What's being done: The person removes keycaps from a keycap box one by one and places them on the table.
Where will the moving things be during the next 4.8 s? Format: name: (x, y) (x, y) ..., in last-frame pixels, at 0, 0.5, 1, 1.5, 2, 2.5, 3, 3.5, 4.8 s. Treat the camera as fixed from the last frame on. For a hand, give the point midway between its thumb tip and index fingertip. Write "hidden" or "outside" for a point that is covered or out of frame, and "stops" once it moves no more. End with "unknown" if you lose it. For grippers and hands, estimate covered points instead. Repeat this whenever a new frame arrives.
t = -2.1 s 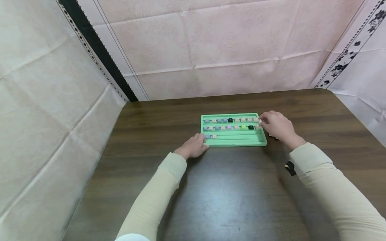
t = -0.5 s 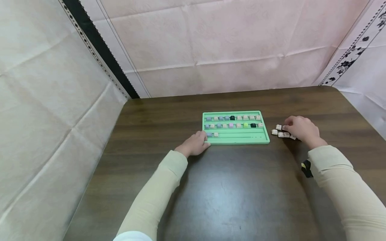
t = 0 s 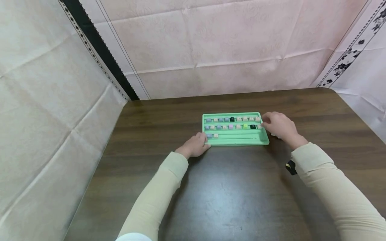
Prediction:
cream keycap: (216, 136) (216, 136) (216, 136) (216, 136) (219, 134) (232, 130) (249, 126) (278, 123) hidden
right hand: (260, 122) (229, 128) (215, 134) (214, 135) (217, 133) (229, 130) (247, 127) (276, 123) (283, 123)

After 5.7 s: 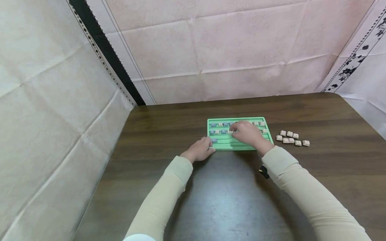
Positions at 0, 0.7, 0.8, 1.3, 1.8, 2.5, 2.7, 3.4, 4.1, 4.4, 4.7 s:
wide blue keycap: (214, 141) (213, 141) (214, 141) (214, 140) (223, 135) (253, 126) (266, 126) (303, 132) (302, 136) stops
right hand: (229, 132) (213, 140) (213, 140) (214, 139) (223, 135) (252, 127) (265, 126) (300, 132) (303, 134) (297, 128) (289, 125)

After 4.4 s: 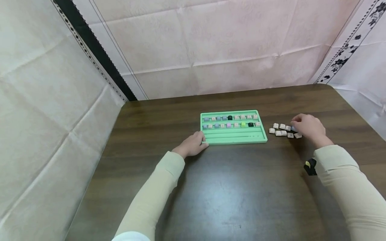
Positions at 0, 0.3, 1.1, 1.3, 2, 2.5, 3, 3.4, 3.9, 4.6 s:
cream keycap: (258, 124) (258, 124) (258, 124) (257, 124) (257, 123) (283, 118) (302, 129) (301, 131) stops
right hand: (290, 121) (282, 119) (255, 123) (255, 123) (256, 121) (281, 117) (301, 127) (300, 130) (298, 126) (260, 121)

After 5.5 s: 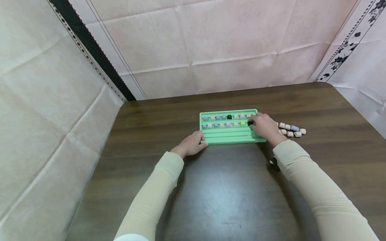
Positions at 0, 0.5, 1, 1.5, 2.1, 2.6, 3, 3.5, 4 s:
black keycap: (250, 123) (252, 121) (268, 120) (273, 133) (272, 134) hidden hidden hidden hidden
right hand: (248, 124) (250, 122) (265, 121) (273, 133) (273, 134) (266, 128) (251, 124) (241, 124) (240, 124)

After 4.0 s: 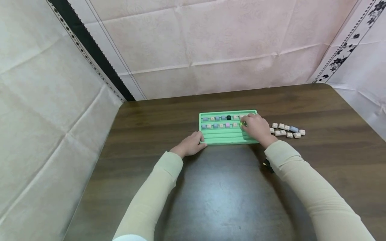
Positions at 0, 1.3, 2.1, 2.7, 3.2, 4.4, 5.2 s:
lime green keycap: (242, 124) (268, 126) (279, 138) hidden hidden (280, 139) (280, 139)
cream keycap: (235, 125) (235, 125) (235, 125) (235, 125) (235, 125) (235, 125) (242, 122)
right hand: (240, 124) (267, 127) (279, 138) (269, 131) (242, 125) (232, 126) (239, 123)

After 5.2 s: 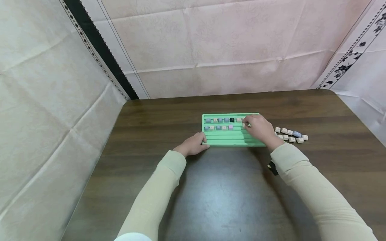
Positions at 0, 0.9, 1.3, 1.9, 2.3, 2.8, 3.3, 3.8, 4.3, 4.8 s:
cream keycap: (245, 125) (280, 135) (290, 143) stops
right hand: (242, 125) (276, 133) (287, 141) (287, 144) (288, 142) (270, 133) (239, 127) (227, 127) stops

